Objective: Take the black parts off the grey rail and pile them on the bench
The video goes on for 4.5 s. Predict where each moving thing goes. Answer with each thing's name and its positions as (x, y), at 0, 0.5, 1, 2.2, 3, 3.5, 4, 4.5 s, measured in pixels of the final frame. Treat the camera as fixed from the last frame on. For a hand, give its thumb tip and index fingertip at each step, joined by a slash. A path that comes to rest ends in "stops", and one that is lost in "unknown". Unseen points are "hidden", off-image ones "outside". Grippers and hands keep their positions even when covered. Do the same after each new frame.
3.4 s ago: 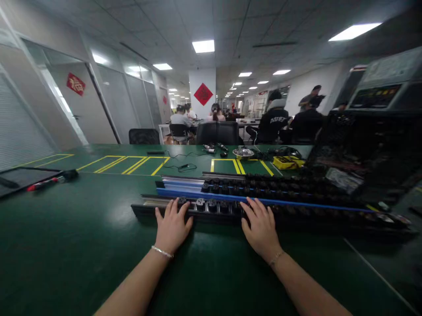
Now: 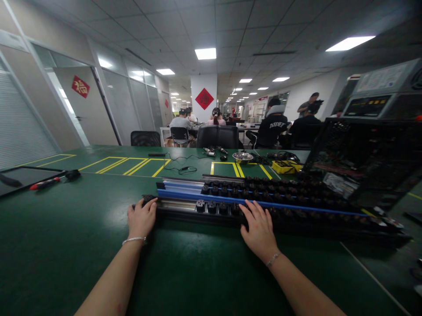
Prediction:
black plastic part: (149, 202) (147, 201) (146, 201) (142, 201) (115, 205) (106, 208) (95, 212) (95, 212)
left hand: (153, 204)/(156, 199) (151, 203)/(154, 199) (149, 203)/(152, 199) (145, 201)/(148, 199) (123, 203)/(122, 203) unknown

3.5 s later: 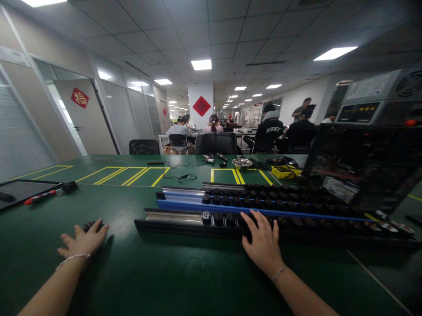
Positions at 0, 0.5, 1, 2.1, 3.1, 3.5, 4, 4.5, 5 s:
black plastic part: (103, 224) (92, 229) stops
black plastic part: (206, 218) (206, 218) (208, 217) (198, 218) (190, 218) (187, 216) (184, 217) (181, 216) (170, 215)

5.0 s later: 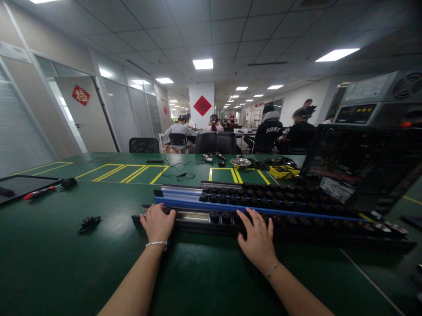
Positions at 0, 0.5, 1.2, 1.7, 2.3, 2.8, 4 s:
black plastic part: (166, 211) (157, 210) (151, 209) (146, 210) (139, 209) (136, 209) (104, 223)
left hand: (170, 210)/(165, 206) (162, 210)/(157, 208) (157, 209)/(151, 208) (151, 208)/(145, 207) (145, 207)/(139, 207) (140, 207)/(134, 207) (187, 209)/(185, 200)

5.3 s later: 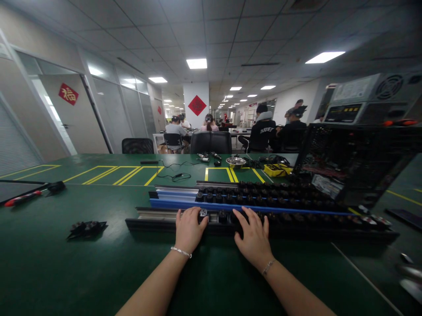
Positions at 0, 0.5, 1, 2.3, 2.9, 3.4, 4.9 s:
black plastic part: (203, 215) (198, 215) (192, 213) (182, 213) (174, 212) (168, 212) (155, 210)
left hand: (205, 217)/(202, 210) (201, 217)/(198, 210) (194, 215)/(192, 210) (184, 214)/(182, 210) (177, 213)/(174, 210) (172, 212)/(169, 209) (162, 210)/(153, 208)

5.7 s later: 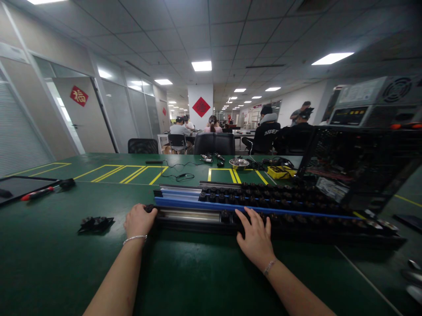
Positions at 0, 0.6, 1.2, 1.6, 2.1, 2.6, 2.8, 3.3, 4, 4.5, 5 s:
black plastic part: (150, 209) (143, 209) (139, 210) (136, 210) (133, 210) (116, 219) stops
left hand: (154, 208)/(147, 208) (149, 208)/(143, 208) (145, 208)/(139, 207) (142, 208)/(136, 207) (140, 206)/(132, 206) (121, 215)/(114, 217) (118, 221)/(108, 222) (180, 206)/(178, 196) (228, 219)/(224, 211) (223, 219)/(221, 210) (219, 219)/(218, 210)

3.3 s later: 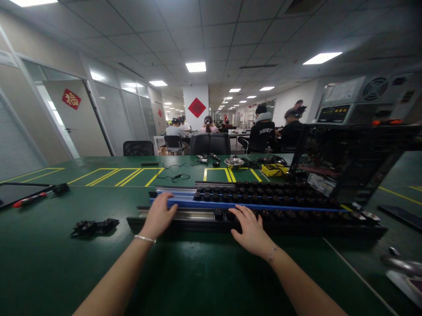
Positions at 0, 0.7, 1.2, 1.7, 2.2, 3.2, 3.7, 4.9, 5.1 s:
black plastic part: (219, 214) (218, 214) (214, 213) (211, 213) (209, 214) (206, 213) (204, 213) (201, 212) (201, 213)
left hand: (174, 205)/(173, 196) (222, 216)/(218, 209) (217, 216)/(215, 208) (213, 217)/(212, 208) (210, 217)/(210, 209) (208, 216)/(205, 207) (207, 215)/(204, 208) (203, 215)/(201, 208) (203, 214)/(201, 208)

